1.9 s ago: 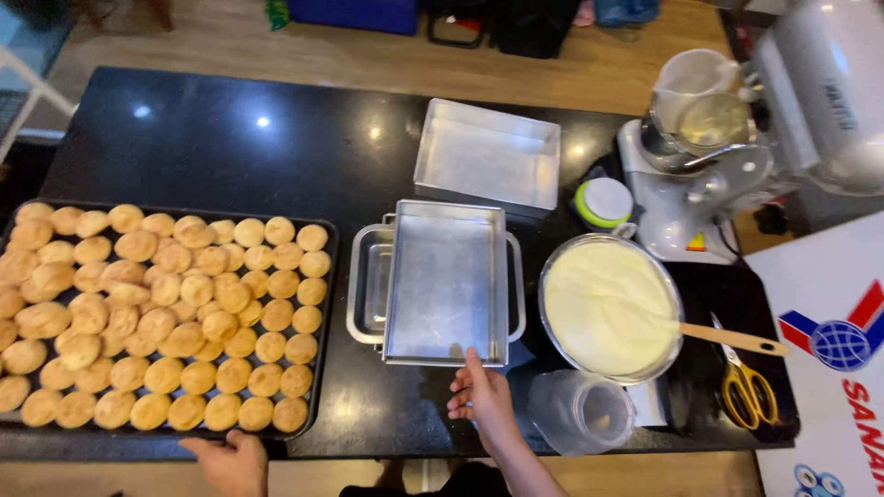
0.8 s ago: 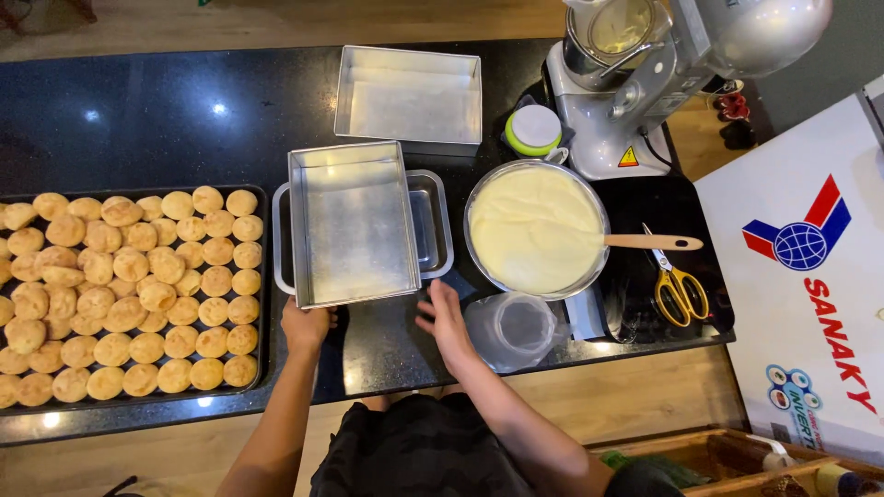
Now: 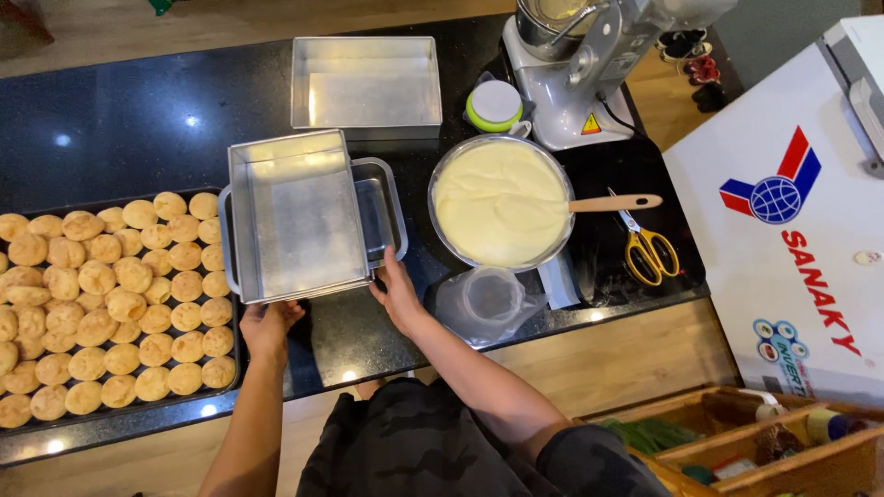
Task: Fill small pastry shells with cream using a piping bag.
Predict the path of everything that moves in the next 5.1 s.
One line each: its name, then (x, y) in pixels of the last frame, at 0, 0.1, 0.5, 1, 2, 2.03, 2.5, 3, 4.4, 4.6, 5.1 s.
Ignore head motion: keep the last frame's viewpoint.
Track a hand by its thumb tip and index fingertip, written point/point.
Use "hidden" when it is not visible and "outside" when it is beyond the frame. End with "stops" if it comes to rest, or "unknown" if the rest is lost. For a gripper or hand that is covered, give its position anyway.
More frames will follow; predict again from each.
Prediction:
tall clear plastic cup: (483, 300) (483, 300) (511, 298) (509, 312) (451, 321) (450, 322) (450, 317) (450, 317) (470, 309) (475, 312) (491, 316)
clear plastic piping bag: (483, 305) (483, 305) (507, 304) (509, 317) (446, 325) (445, 325) (447, 324) (449, 317) (461, 307) (466, 309) (484, 315)
spatula with wooden handle: (597, 204) (597, 204) (597, 204) (597, 204) (597, 204) (597, 204) (597, 204) (597, 204) (597, 204) (597, 204) (583, 173)
left hand: (282, 293)/(285, 296) (274, 299)/(273, 303) (441, 331)/(417, 288) (514, 358)/(485, 277) (456, 350)/(441, 291) (451, 352)/(435, 293) (409, 314)/(419, 325) (397, 313)/(407, 324) (489, 341)/(468, 285) (493, 346)/(474, 287) (502, 351)/(490, 288)
right hand: (392, 249)/(382, 252) (393, 254)/(384, 257) (512, 316)/(540, 298) (528, 317)/(545, 308) (459, 349)/(468, 294) (464, 356)/(474, 294) (505, 323)/(495, 330) (522, 305)/(509, 310) (507, 339)/(526, 285) (634, 205)/(662, 192) (589, 174)/(630, 169)

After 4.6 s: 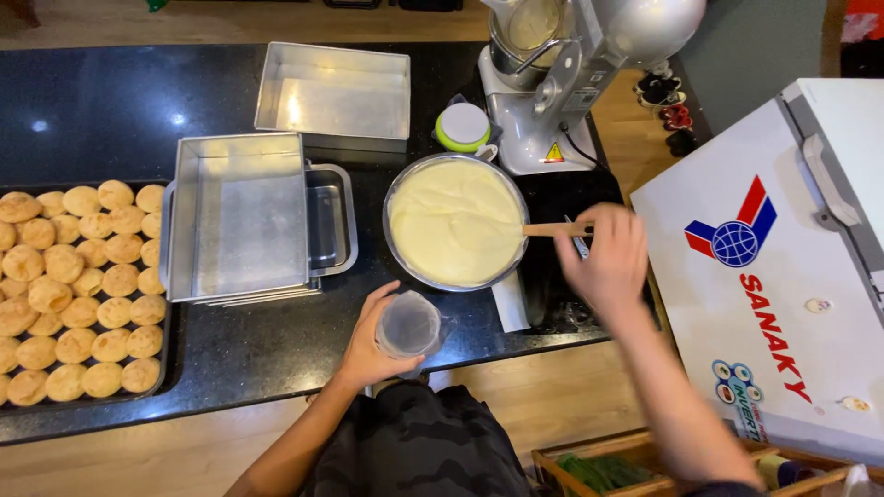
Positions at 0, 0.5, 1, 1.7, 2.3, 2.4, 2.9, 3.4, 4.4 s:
tall clear plastic cup: (409, 324) (425, 330) (423, 328) (353, 233) (494, 211) (501, 220) (416, 244) (348, 301) (308, 183)
clear plastic piping bag: (409, 324) (424, 330) (422, 327) (353, 233) (508, 206) (513, 217) (421, 235) (354, 294) (319, 176)
spatula with wooden handle: (547, 229) (528, 199) (521, 227) (551, 187) (637, 130) (596, 152) (600, 219) (566, 180) (538, 223)
left hand: (420, 359)/(408, 299) (430, 365)/(424, 302) (427, 366)/(425, 300) (355, 292)/(323, 201) (501, 258)/(490, 165) (506, 268)/(495, 177) (442, 287)/(397, 211) (383, 347)/(346, 244) (334, 227)/(283, 135)
right hand: (560, 229)/(583, 219) (525, 198)/(565, 197) (512, 228)/(545, 236) (583, 192)/(592, 203) (682, 132)/(723, 109) (634, 155)/(676, 118) (690, 226)/(740, 178) (581, 182)/(639, 190) (557, 228)/(575, 251)

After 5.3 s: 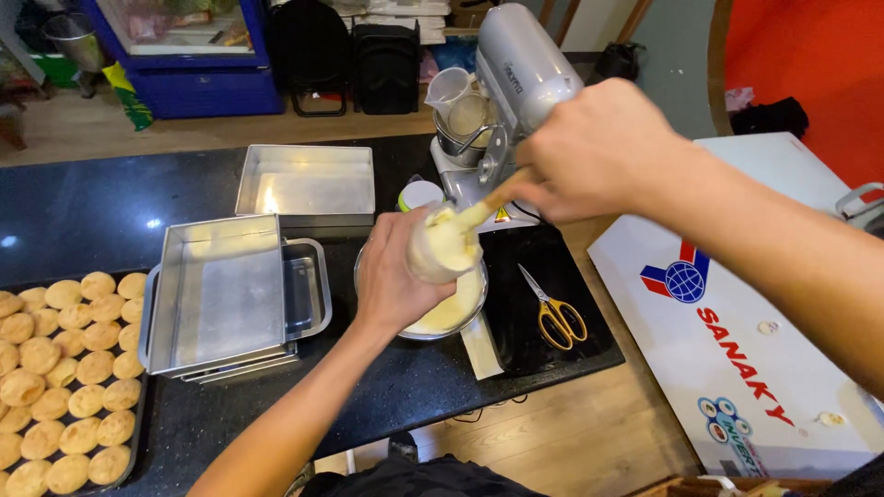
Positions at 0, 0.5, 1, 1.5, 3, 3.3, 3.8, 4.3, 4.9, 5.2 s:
tall clear plastic cup: (441, 248) (386, 284) (303, 297) (248, 285) (431, 245) (427, 252) (397, 294) (297, 290) (262, 251) (305, 225)
clear plastic piping bag: (445, 243) (390, 259) (308, 283) (250, 271) (435, 235) (432, 242) (405, 270) (299, 275) (264, 241) (310, 217)
spatula with wooden handle: (495, 202) (431, 247) (510, 210) (480, 284) (506, 180) (480, 194) (511, 205) (486, 238) (483, 290) (504, 278)
left hand: (452, 281)/(428, 210) (417, 292)/(376, 233) (340, 312)/(289, 252) (295, 300)/(232, 239) (448, 273)/(418, 207) (451, 277)/(412, 217) (420, 281)/(391, 240) (325, 311)/(279, 241) (296, 272)/(232, 217) (332, 249)/(285, 189)
right hand: (506, 201)/(555, 176) (465, 244)/(499, 230) (533, 210)/(560, 198) (474, 289)/(512, 294) (528, 177)/(570, 148) (517, 193)/(550, 158) (561, 193)/(605, 182) (502, 240)/(529, 241) (494, 291)/(517, 308) (520, 280)/(534, 300)

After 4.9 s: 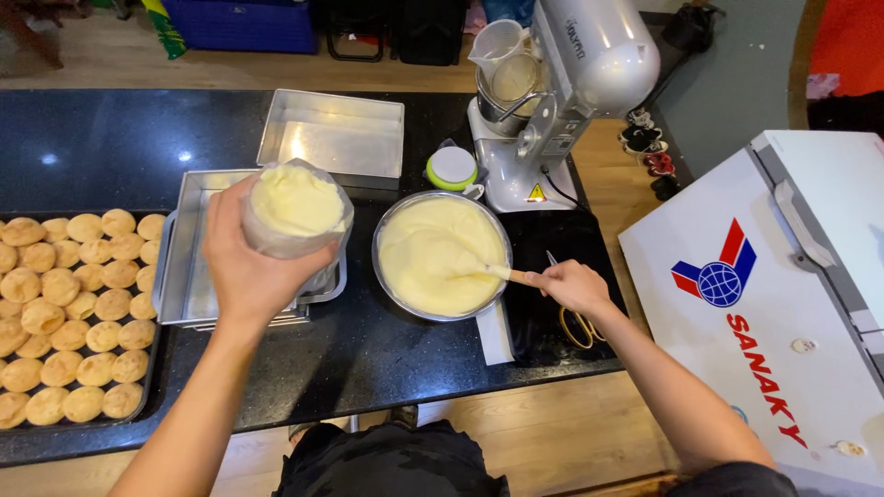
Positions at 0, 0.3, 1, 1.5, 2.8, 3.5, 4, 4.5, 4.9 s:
tall clear plastic cup: (294, 218) (341, 194) (466, 243) (428, 278) (371, 332) (360, 325) stops
clear plastic piping bag: (297, 207) (346, 184) (463, 230) (433, 250) (385, 352) (384, 358) (383, 344) (373, 316) (372, 306)
spatula with wooden handle: (514, 275) (540, 266) (595, 196) (617, 206) (485, 269) (499, 279) stops
left hand: (329, 243)/(265, 179) (366, 220)/(322, 152) (477, 265)/(450, 201) (448, 268)/(420, 223) (387, 382)/(377, 320) (320, 343)/(353, 357) (328, 327)/(346, 324) (298, 303)/(314, 296) (342, 320)/(323, 277)
right hand: (527, 278)/(547, 297) (557, 270)/(569, 292) (617, 183)/(671, 163) (686, 195)/(729, 168) (508, 285)/(516, 286) (442, 339)/(410, 347) (456, 332)/(426, 309) (478, 305)/(473, 294) (467, 307)/(466, 299)

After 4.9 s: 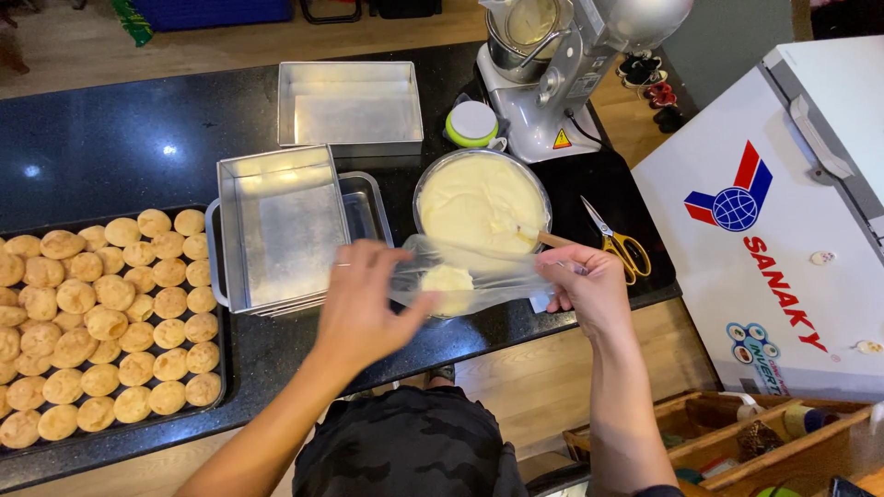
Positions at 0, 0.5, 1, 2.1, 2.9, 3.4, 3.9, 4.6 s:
tall clear plastic cup: (446, 294) (446, 294) (453, 304) (434, 312) stops
clear plastic piping bag: (453, 280) (472, 282) (485, 286) (457, 261) (471, 191) (462, 259) (495, 183) (424, 268)
left hand: (433, 298)/(403, 259) (460, 283)/(457, 273) (466, 281)/(469, 270) (558, 262)/(528, 205) (487, 238)/(432, 170) (463, 231)/(503, 231) (491, 195)/(487, 158) (463, 219)/(450, 236)
right hand: (542, 268)/(540, 260) (522, 288)/(509, 282) (482, 288)/(475, 274) (475, 302)/(452, 238) (495, 124)/(435, 137) (485, 162)/(412, 190) (506, 127)/(472, 113) (715, 75)/(673, 61)

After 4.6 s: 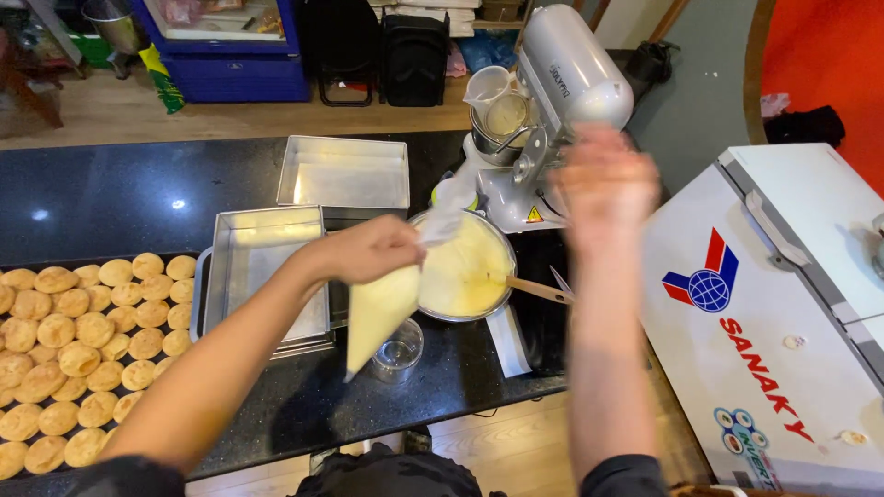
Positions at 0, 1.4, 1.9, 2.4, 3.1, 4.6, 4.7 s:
clear plastic piping bag: (383, 301) (487, 378) outside outside outside outside outside
yellow-handled scissors: (562, 286) (573, 421) outside outside outside outside outside
left hand: (420, 258)/(409, 273) (483, 285)/(486, 317) outside outside (548, 479)/(552, 494) stops
right hand: (631, 147)/(595, 134) (569, 421)/(560, 435) outside outside outside outside outside

